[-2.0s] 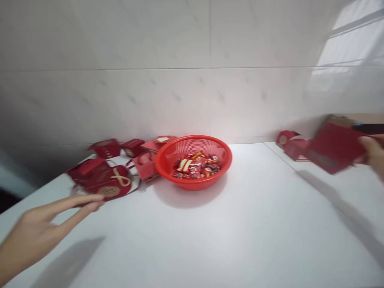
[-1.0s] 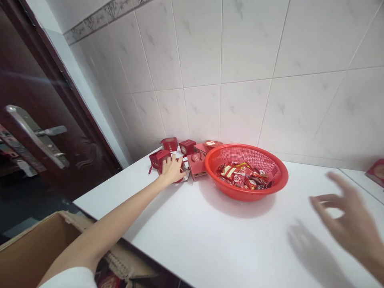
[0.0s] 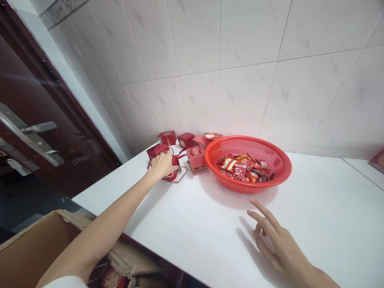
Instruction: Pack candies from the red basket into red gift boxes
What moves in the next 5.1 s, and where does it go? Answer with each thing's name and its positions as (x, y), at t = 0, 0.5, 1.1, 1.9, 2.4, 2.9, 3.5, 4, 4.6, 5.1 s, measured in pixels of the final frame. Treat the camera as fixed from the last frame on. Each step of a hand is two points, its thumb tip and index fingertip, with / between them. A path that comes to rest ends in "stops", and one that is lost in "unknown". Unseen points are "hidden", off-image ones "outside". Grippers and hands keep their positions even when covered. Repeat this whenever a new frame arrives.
dark red gift box with gold rope handles: (172, 170) (185, 179) (199, 207) (216, 213) (225, 211) (219, 218) (233, 215) (242, 212) stops
left hand: (176, 167)/(170, 159) (178, 156)/(177, 156) (215, 186)/(212, 184) (217, 189)/(210, 188) (208, 187)/(218, 184) (209, 210)/(218, 189) (223, 229)/(224, 207) (222, 178)/(221, 181) (232, 185)/(241, 164) (242, 153)/(243, 149)
right hand: (261, 230)/(247, 214) (257, 224)/(246, 208) (215, 216)/(224, 205) (230, 189)/(247, 203) (241, 189)/(248, 197) (229, 238)/(225, 223) (255, 225)/(246, 194) (281, 202)/(264, 193) (265, 210)/(260, 211) (265, 217)/(259, 220)

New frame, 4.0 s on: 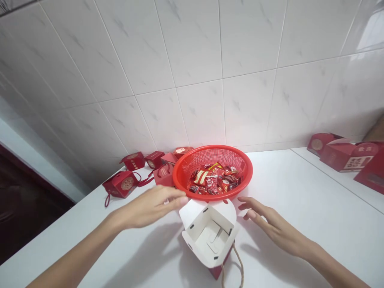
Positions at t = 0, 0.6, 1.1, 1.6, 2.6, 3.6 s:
left hand: (187, 201)/(190, 203) (208, 200)/(215, 173) (211, 164)/(212, 159) (210, 166)/(201, 170) (203, 173)/(202, 168) (208, 184)/(214, 178)
right hand: (248, 209)/(235, 201) (239, 220)/(236, 222) (241, 226)/(237, 231) (240, 227)/(237, 233) (242, 225)/(240, 236) (242, 226)/(241, 238)

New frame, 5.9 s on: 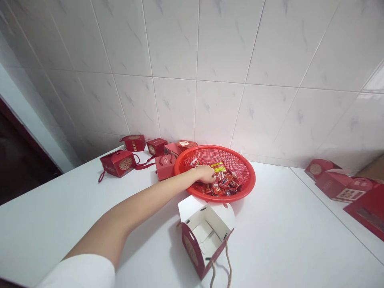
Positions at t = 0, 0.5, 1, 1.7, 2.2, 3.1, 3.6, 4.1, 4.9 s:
handful of red-wrapped candies: hidden hidden hidden (227, 163) (228, 163) (231, 162) (233, 162) (235, 160) (229, 163)
left hand: (213, 180)/(210, 182) (212, 189)/(210, 181) (211, 180)/(209, 177) (223, 171)/(222, 168) (210, 191)/(217, 182) (211, 172)/(217, 178) (221, 194)/(226, 180) (221, 179)/(231, 179) (228, 155)/(222, 158)

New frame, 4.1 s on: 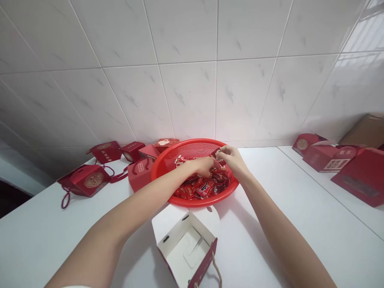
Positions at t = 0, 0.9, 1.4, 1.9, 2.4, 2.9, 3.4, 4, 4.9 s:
left hand: (208, 175)/(218, 172) (209, 149)/(204, 152) (208, 159)/(212, 158) (210, 177)/(210, 173) (207, 159)/(212, 155) (203, 155)/(209, 145) (206, 153)/(210, 143) (205, 165)/(214, 163) (194, 191)/(203, 180)
right hand: (216, 153)/(219, 154) (215, 150)/(219, 153) (219, 145)/(224, 148) (223, 147)/(224, 145) (222, 147)/(223, 146) (219, 149)/(222, 147) (216, 150)/(219, 148) (223, 146)/(227, 145) (217, 143)/(220, 143)

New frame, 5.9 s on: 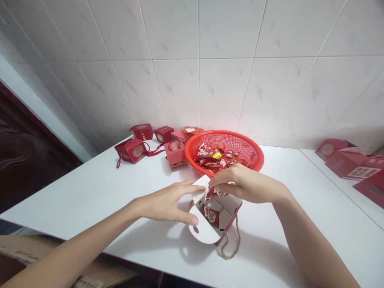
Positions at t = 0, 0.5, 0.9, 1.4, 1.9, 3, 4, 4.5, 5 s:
dark red gift box with gold rope handles: (214, 214) (213, 214) (213, 215) (214, 218) (219, 216) (223, 211) hidden hidden hidden
handful of red-wrapped candies: (215, 204) (218, 209) (215, 214) (219, 217) (219, 217) hidden hidden hidden hidden
left hand: (199, 225)/(208, 188) (199, 227)/(211, 191) (199, 228)/(212, 193) (202, 233)/(212, 193) (210, 239)/(216, 184) (217, 208)/(218, 196) (208, 208)/(217, 197) (183, 167)/(188, 160) (171, 157)/(175, 149)
right hand: (217, 188)/(216, 200) (221, 189)/(224, 202) (221, 193)/(216, 203) (229, 226)/(226, 219) (241, 214)/(239, 200) (242, 227)/(245, 200) unknown

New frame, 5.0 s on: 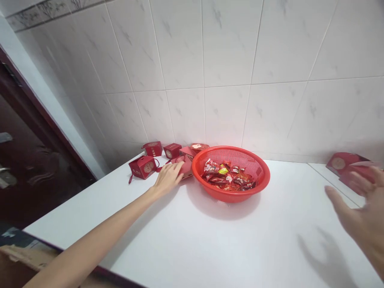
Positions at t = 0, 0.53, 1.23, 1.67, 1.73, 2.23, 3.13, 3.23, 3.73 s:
light red gift box with red cord handles: (182, 167) (181, 195) (230, 232) (224, 220) (219, 214) (223, 220) (221, 224) stops
left hand: (180, 173)/(184, 164) (175, 161)/(179, 167) (211, 202)/(220, 206) (204, 243)/(213, 204) (197, 247)/(211, 206) (194, 253)/(208, 208) (216, 183)/(221, 175) (216, 188)/(223, 174) (228, 171)/(222, 175)

